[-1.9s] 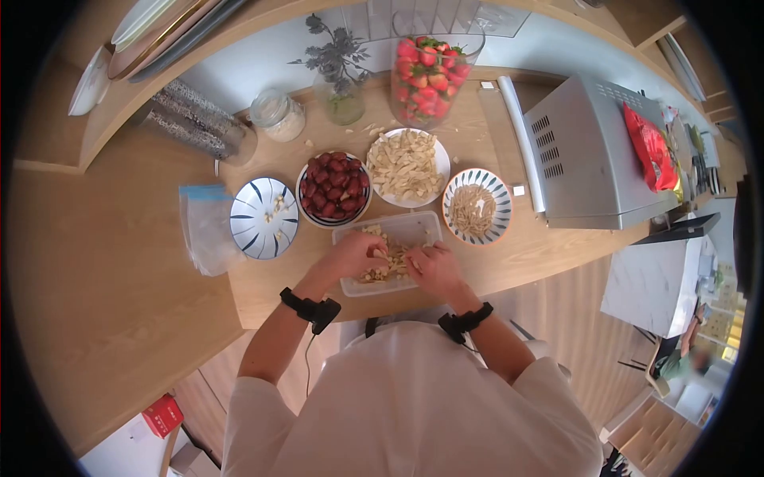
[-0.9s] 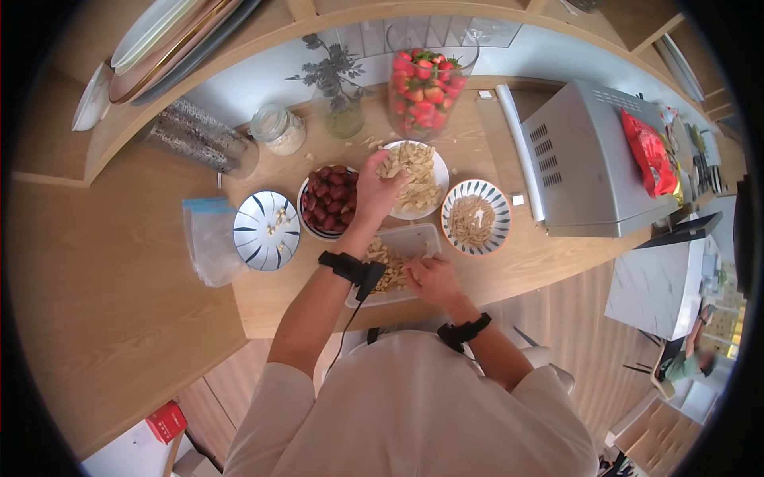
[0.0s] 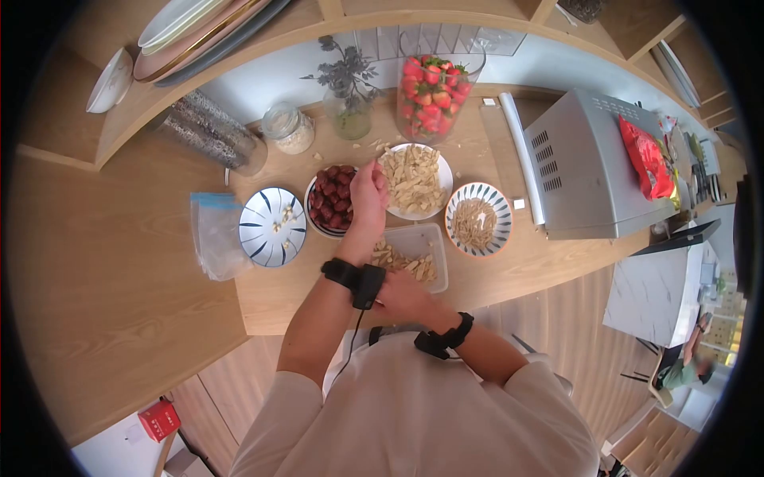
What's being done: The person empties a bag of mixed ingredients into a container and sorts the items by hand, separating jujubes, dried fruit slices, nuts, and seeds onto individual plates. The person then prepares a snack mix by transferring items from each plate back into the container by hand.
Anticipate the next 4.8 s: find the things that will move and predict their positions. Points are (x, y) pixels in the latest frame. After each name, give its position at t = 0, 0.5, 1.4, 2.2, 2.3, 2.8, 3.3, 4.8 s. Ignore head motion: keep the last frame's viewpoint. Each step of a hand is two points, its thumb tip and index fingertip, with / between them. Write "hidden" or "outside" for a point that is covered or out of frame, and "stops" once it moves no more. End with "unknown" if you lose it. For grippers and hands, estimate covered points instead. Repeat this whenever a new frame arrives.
left hand: (374, 162)/(379, 170) (394, 180)/(390, 186) (317, 208)/(324, 216) (358, 247)/(354, 247) (354, 247)/(351, 248) (358, 281)/(352, 281) (371, 287)/(366, 288) (375, 298)/(372, 295)
right hand: (369, 302)/(367, 293) (357, 316)/(364, 309) (378, 274)/(373, 259) (395, 271)/(392, 266) (397, 272)/(395, 265) (400, 278)/(402, 262) (396, 290)/(398, 270) (396, 285)/(394, 274)

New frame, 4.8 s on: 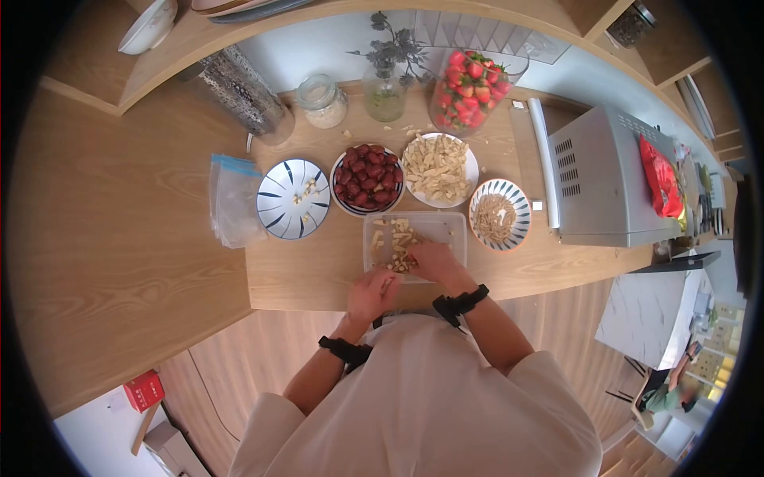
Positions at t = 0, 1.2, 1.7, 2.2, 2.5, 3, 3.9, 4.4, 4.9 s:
pale dried slice: hidden hidden (433, 237) (446, 218) (458, 180) hidden hidden hidden hidden
pinch of pale dried slices: hidden hidden hidden hidden hidden hidden (436, 246) (456, 170) hidden
left hand: (396, 279)/(393, 276) (406, 246)/(403, 244) (402, 255)/(406, 247) (403, 257)/(403, 256) (403, 263)/(402, 260) (419, 246)/(413, 243) (420, 254)/(420, 248) (413, 260)/(411, 256) (416, 258)/(415, 253)
right hand: (414, 270)/(412, 259) (412, 259)/(417, 255) (431, 243)/(435, 239) (445, 225)/(449, 222) (460, 189)/(461, 183) (447, 220)/(447, 209) (432, 251)/(430, 245) (454, 172)/(454, 166) (452, 183)/(453, 180)

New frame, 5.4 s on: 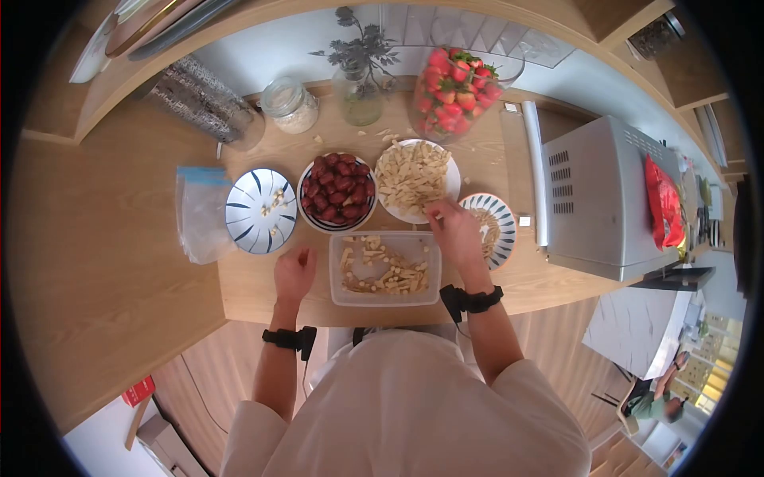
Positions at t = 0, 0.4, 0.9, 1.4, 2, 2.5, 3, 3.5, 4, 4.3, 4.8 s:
right hand: (432, 215)/(433, 213) (419, 185)/(420, 185) (412, 188)/(413, 186) (421, 187)/(423, 182) (491, 223)/(494, 219) (467, 248)/(470, 242) (417, 273)/(419, 270) (413, 271)/(410, 270) (400, 268)/(397, 270) (396, 268)/(397, 266) (391, 263)/(392, 260)

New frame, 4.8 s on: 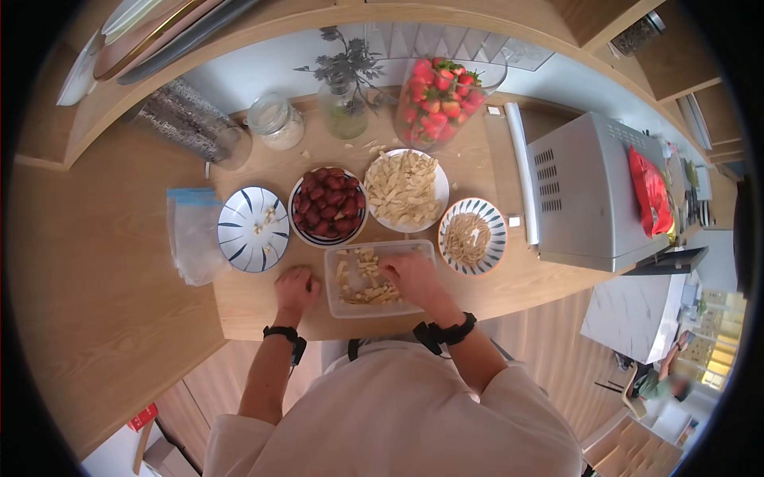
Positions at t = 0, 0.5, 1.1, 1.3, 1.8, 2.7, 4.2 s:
pale dried slice: (382, 271) (410, 198) hidden hidden hidden hidden hidden
right hand: (387, 273)/(387, 270) (416, 202)/(418, 200) (420, 199)/(420, 193) (423, 194)/(424, 189) (418, 222)/(420, 214) (385, 271)/(387, 259) (452, 250)/(456, 242)

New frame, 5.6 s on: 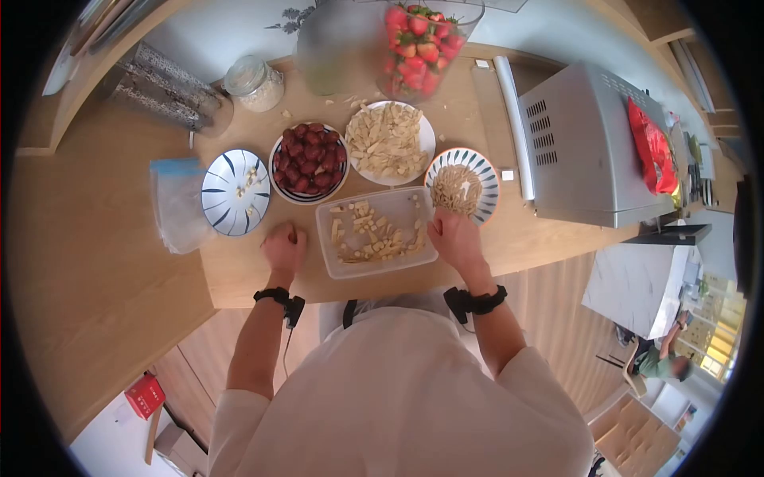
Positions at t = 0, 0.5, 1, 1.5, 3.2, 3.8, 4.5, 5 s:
right hand: (431, 226)/(439, 229) (393, 229)/(398, 218) (387, 224)/(388, 219) (385, 217)/(384, 214) (380, 225)/(388, 216) (384, 220)/(388, 216) (371, 219)/(380, 216) (376, 217)/(384, 216)

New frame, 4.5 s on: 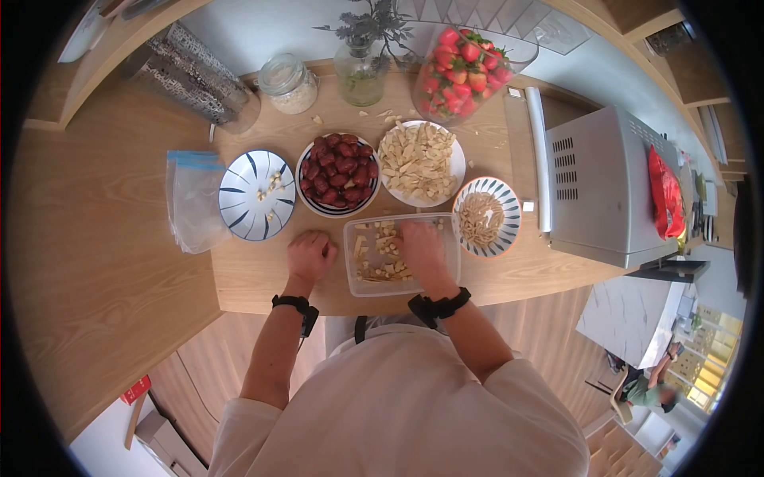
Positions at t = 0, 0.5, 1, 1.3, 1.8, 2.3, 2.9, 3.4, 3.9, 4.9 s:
pinch of tan seeds: hidden hidden (397, 232) (399, 235) (476, 215) hidden hidden hidden hidden hidden
right hand: (397, 239)/(405, 237) (401, 237)/(409, 236) (402, 238)/(407, 237) (407, 241)/(409, 241) (481, 220)/(482, 215) (413, 252)/(410, 246) (444, 234)/(444, 227) (504, 214)/(504, 209) (473, 221)/(476, 215) (403, 238)/(403, 233)

